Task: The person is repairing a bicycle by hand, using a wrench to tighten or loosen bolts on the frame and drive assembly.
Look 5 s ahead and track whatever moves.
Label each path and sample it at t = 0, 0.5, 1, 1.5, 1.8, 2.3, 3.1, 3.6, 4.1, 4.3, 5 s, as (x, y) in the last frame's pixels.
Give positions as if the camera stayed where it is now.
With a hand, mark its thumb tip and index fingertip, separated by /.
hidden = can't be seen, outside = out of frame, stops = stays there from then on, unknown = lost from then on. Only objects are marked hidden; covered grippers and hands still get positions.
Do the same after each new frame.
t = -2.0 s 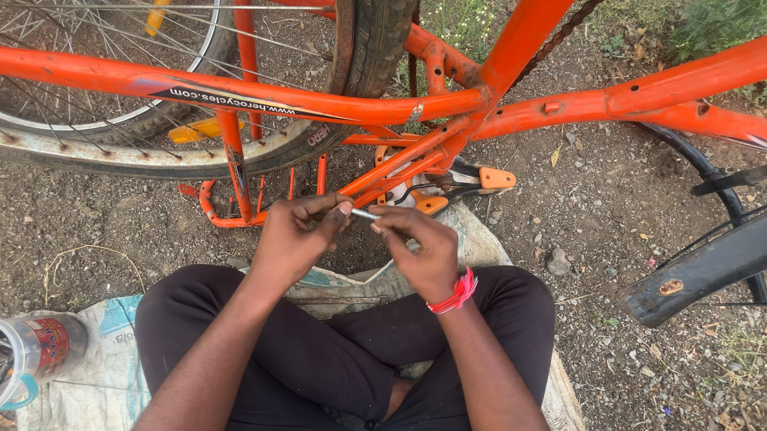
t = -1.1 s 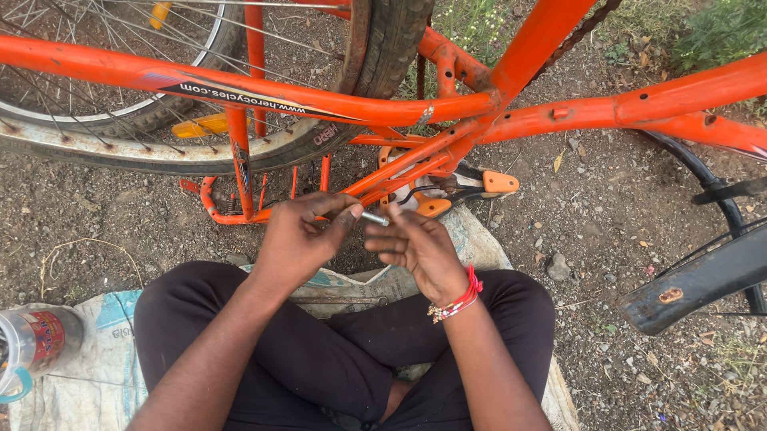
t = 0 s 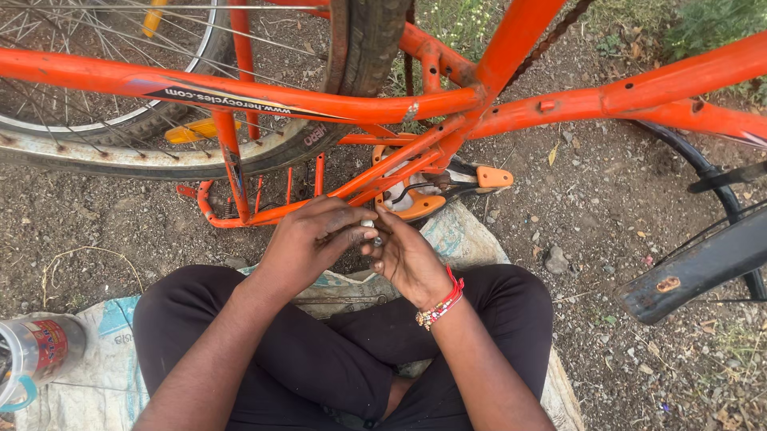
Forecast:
small silver bolt: (367, 224) (375, 222) (395, 215) (407, 204) hidden hidden hidden hidden hidden hidden hidden
small silver hex nut: (378, 241) (394, 233) hidden hidden hidden hidden hidden hidden hidden hidden hidden
left hand: (364, 236)/(370, 213) (365, 223)/(366, 203) (397, 202)/(409, 201) (408, 206)/(405, 197) (444, 213)/(439, 195) (436, 216)/(410, 187) (425, 189)/(415, 160) (428, 188)/(413, 154) (426, 181)/(419, 160) stops
right hand: (388, 212)/(367, 214) (397, 211)/(383, 219) (509, 181)/(498, 192) (455, 186)/(442, 191) (439, 211)/(435, 206) (457, 125)/(464, 122) (453, 91)/(460, 88) (476, 71)/(485, 72) (458, 80)/(469, 83) (457, 75)/(466, 76) (467, 72)/(476, 64)

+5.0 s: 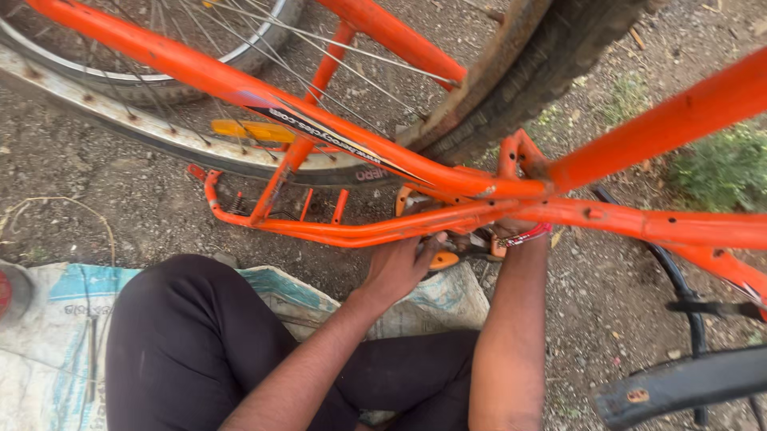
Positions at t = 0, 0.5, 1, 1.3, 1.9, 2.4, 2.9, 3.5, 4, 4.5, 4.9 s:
left hand: (443, 239)/(435, 213) (443, 235)/(437, 211) (445, 245)/(437, 212) (437, 255)/(430, 232) (430, 251)/(430, 223) (432, 249)/(429, 217) (429, 248)/(431, 209) (425, 248)/(417, 201) (393, 231)/(381, 198) (405, 232)/(397, 222) (401, 229)/(391, 222)
right hand: (505, 148)/(514, 143) (503, 151)/(513, 147) (489, 160)/(496, 157) (507, 239)/(491, 228) (442, 243)/(445, 235) (447, 242)/(456, 234) (446, 239)/(453, 234) (469, 246)/(469, 245) (475, 247)/(474, 249) stops

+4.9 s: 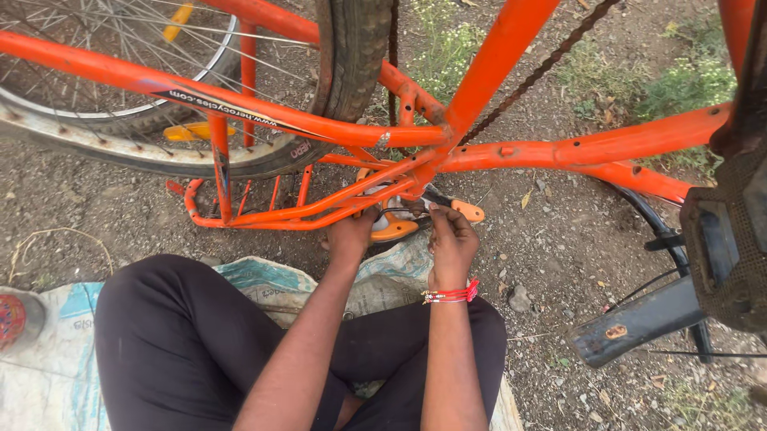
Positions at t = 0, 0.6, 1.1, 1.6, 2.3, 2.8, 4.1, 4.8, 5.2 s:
small silver bolt: hidden hidden (378, 227) hidden hidden (398, 203) (402, 202) hidden hidden
small silver hex nut: hidden hidden (411, 243) (426, 231) (421, 229) (408, 231) hidden (406, 212) (404, 210)
left hand: (374, 210)/(367, 206) (364, 220)/(360, 212) (371, 236)/(370, 222) (393, 225)/(377, 188) (397, 218)/(394, 180) (396, 213)/(389, 174) (397, 215)/(390, 174) (400, 220)/(393, 178) (402, 222)/(394, 176)
right hand: (435, 209)/(434, 212) (406, 217)/(407, 214) (378, 234)/(379, 224) (405, 213)/(405, 209) (403, 208)/(405, 202) (393, 206)/(401, 202) (460, 231)/(459, 211) (400, 216)/(414, 194) (396, 217)/(407, 209)

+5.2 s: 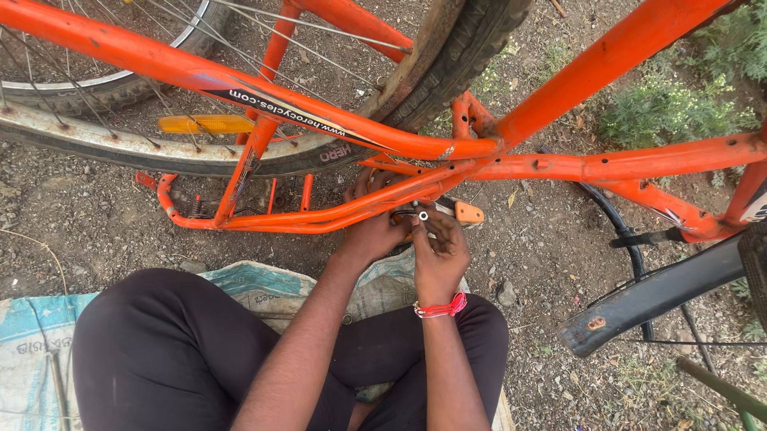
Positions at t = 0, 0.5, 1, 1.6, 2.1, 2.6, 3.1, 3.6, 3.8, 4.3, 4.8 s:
right hand: (416, 223)/(427, 214) (424, 217)/(430, 203) (433, 220)/(436, 202) (413, 215)/(425, 206) (411, 213)/(419, 213) (409, 213)/(419, 212) (410, 214)/(421, 209) (412, 212)/(420, 211) (419, 204)/(414, 208) (419, 209)/(424, 215) (435, 212)/(447, 209)

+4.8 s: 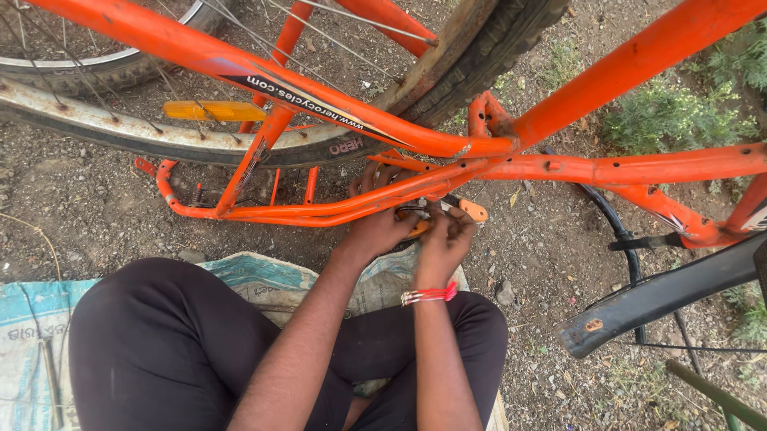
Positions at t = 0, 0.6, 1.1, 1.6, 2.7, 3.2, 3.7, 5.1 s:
right hand: (440, 211)/(452, 208) (413, 207)/(425, 207) (426, 202)/(422, 206) (440, 210)/(451, 208) (419, 205)/(432, 201) (412, 207)/(426, 203) (416, 207)/(428, 204) (406, 213)/(425, 207)

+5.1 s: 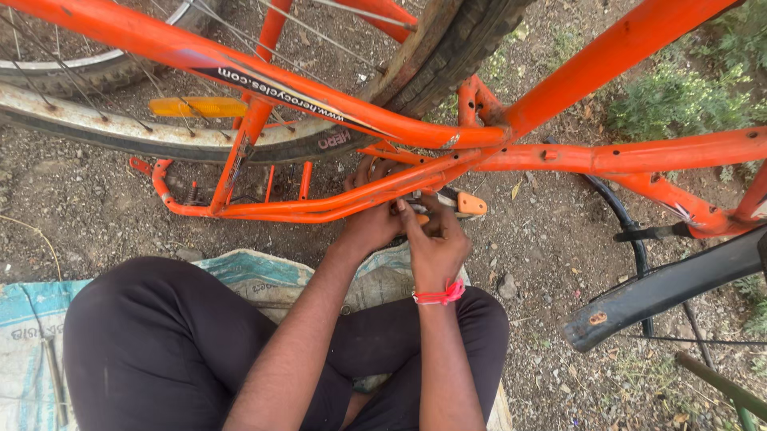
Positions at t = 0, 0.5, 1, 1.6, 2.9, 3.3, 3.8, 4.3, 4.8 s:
long steel wrench: (270, 305) (270, 305) (270, 305) (270, 305) hidden hidden (326, 301) (438, 284) (464, 245)
right hand: (402, 207)/(422, 200) (426, 194)/(419, 194) (421, 202)/(421, 194) (419, 191)/(422, 196) (399, 234)/(392, 243) (320, 295)/(331, 295) (358, 295)/(360, 287) (490, 300)/(481, 296) (503, 280)/(500, 267)

